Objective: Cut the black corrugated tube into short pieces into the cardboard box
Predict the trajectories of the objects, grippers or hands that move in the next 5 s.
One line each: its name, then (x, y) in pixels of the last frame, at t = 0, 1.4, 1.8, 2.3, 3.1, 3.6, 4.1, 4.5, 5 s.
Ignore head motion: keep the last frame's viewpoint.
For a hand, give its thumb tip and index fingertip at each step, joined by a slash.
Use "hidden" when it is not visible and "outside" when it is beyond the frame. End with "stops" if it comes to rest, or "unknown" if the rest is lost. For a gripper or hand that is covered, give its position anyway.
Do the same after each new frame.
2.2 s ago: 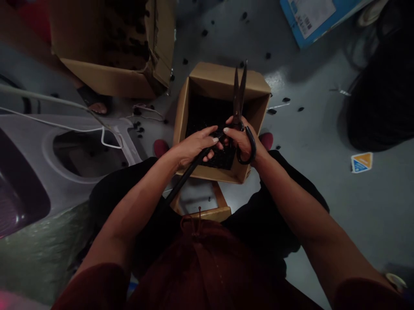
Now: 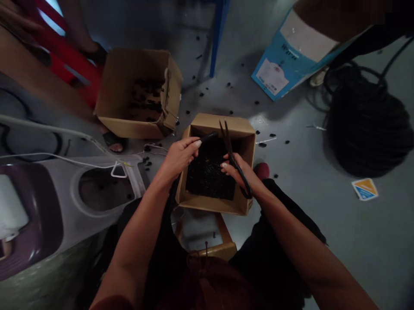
large black scissors: (232, 159) (227, 163) (227, 162) (227, 161) (227, 165) (226, 165) (228, 165) (227, 166) (224, 169)
long black corrugated tube: (181, 166) (185, 175) (187, 174) (187, 175) (184, 180) (184, 185) (184, 188) (184, 179) (185, 182)
left hand: (200, 142)/(204, 142) (209, 147)/(211, 143) (210, 148)/(212, 144) (211, 150)/(213, 146) (208, 154)/(213, 153) (208, 156)/(211, 153) (207, 160)/(211, 157) (202, 154)/(205, 152) (205, 155)/(208, 153)
right hand: (222, 164)/(224, 158) (215, 174)/(220, 159) (216, 174)/(220, 159) (216, 174)/(219, 160) (221, 169)/(221, 168) (221, 171)/(223, 170) (223, 171)/(225, 170) (221, 170)/(221, 170) (218, 176)/(216, 171)

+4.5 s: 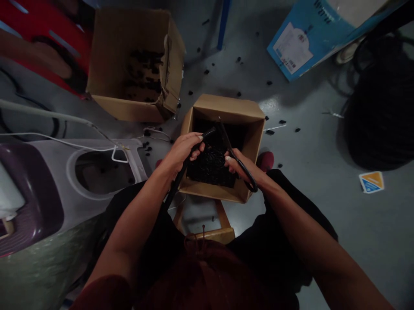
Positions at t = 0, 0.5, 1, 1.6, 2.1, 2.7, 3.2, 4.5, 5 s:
large black scissors: (232, 154) (228, 158) (229, 158) (230, 159) (228, 161) (242, 145) (247, 140) (231, 153) (230, 154)
long black corrugated tube: (184, 167) (186, 170) (188, 171) (187, 174) (186, 176) (192, 179) (202, 182) (187, 171) (187, 172)
left hand: (204, 139)/(208, 138) (209, 141)/(211, 138) (213, 143)/(217, 139) (213, 146)/(219, 146) (211, 149)/(215, 151) (222, 154)/(224, 154) (230, 161)/(229, 161) (213, 135)/(216, 141) (215, 138)/(217, 145)
right hand: (225, 159)/(225, 158) (221, 165)/(220, 159) (221, 164)/(223, 155) (223, 164)/(224, 159) (223, 166)/(224, 164) (229, 151)/(232, 151) (232, 149)/(238, 144) (221, 163)/(222, 157) (221, 164)/(222, 157)

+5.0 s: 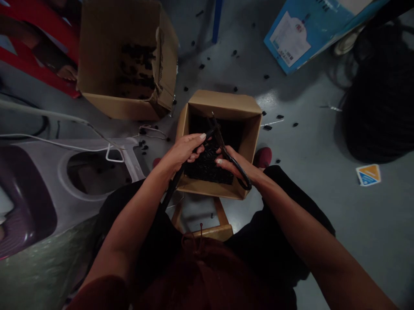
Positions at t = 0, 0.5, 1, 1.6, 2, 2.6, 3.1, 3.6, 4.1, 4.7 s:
large black scissors: (225, 151) (227, 152) (224, 154) (223, 156) (224, 155) (238, 139) (235, 141) (245, 134) (245, 135) (229, 147)
long black corrugated tube: (180, 171) (179, 171) (178, 178) (176, 179) (176, 178) (190, 181) (196, 186) (198, 183) (188, 179) (174, 173)
left hand: (208, 135)/(211, 142) (207, 137)/(209, 144) (206, 139)/(208, 147) (204, 142)/(206, 149) (203, 140)/(205, 146) (218, 152)/(217, 158) (222, 158)/(223, 164) (223, 161)/(226, 161) (219, 151)/(220, 159) (197, 129)/(201, 132)
right hand: (216, 161)/(217, 154) (216, 160)/(219, 153) (219, 160)/(220, 161) (219, 161)/(220, 163) (220, 160)/(222, 161) (224, 146)/(228, 144) (223, 152)/(227, 145) (230, 146)/(233, 138) (229, 144)/(231, 137) (219, 154)/(220, 149)

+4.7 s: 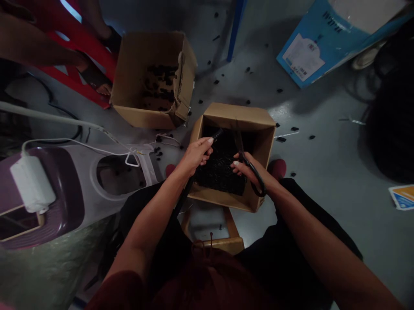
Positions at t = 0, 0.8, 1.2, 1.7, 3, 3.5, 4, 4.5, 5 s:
large black scissors: (244, 158) (237, 163) stops
long black corrugated tube: (191, 178) (194, 179) (195, 179) (194, 181) (202, 177) (197, 179) (193, 180) (195, 179) (195, 176)
left hand: (215, 140)/(217, 142) (221, 143)/(221, 144) (223, 145)/(225, 146) (224, 149)/(227, 152) (226, 144)/(226, 151) (231, 150)/(222, 158) (227, 150)/(218, 161) stops
right hand: (233, 163)/(235, 159) (228, 171)/(230, 163) (229, 171)/(230, 162) (228, 173)/(229, 163) (229, 167)/(229, 162) (231, 168)/(230, 161) (231, 168)/(232, 166) (232, 169)/(232, 167) (236, 172)/(232, 169)

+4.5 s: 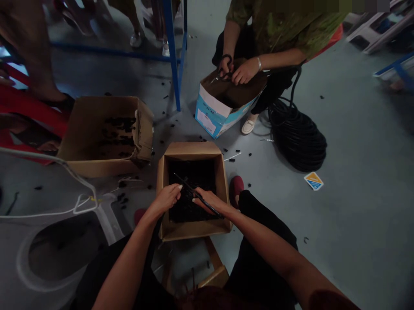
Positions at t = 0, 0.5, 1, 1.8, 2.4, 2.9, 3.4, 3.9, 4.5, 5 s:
large black scissors: (197, 194) (197, 193) (196, 197) (204, 179) (201, 179) (199, 180) (202, 178) (201, 176) (199, 178) (200, 180)
long black corrugated tube: (160, 221) (160, 218) (160, 221) (171, 223) (171, 225) (170, 225) (167, 228) (169, 224) (172, 221) (174, 221)
left hand: (186, 185)/(179, 196) (186, 185)/(180, 196) (187, 188)/(181, 198) (194, 188)/(195, 184) (194, 188)/(195, 186) (192, 188)/(193, 185) (189, 188)/(192, 183) (191, 187)/(192, 187) (196, 190)/(193, 193) (196, 190)/(191, 194)
right hand: (194, 200)/(194, 198) (198, 202)/(195, 199) (198, 202)/(195, 202) (197, 182)/(197, 184) (194, 184)/(195, 185) (192, 184)/(193, 184) (196, 185)/(194, 181) (195, 184)/(194, 179) (195, 187)/(194, 185) (194, 188)/(195, 185)

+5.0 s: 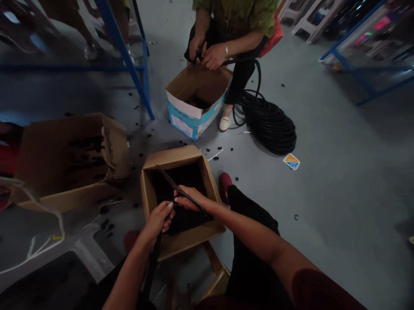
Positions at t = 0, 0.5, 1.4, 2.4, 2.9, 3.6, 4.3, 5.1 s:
large black scissors: (180, 190) (178, 193) (178, 192) (181, 183) (180, 184) (181, 186) (179, 195) (181, 199)
long black corrugated tube: (158, 242) (152, 252) (153, 251) (164, 241) (160, 245) (142, 239) (134, 241) (132, 239)
left hand: (176, 203)/(173, 208) (175, 206)/(174, 211) (177, 206)/(175, 212) (179, 207)/(176, 211) (177, 205)/(178, 203) (157, 200)/(160, 195) (145, 198)/(148, 202) (139, 198)/(144, 197)
right hand: (176, 200)/(175, 197) (174, 202)/(174, 202) (174, 202)/(175, 202) (179, 194)/(177, 189) (178, 193)/(176, 188) (175, 196)/(176, 190) (173, 206)/(174, 195) (173, 211)/(174, 200)

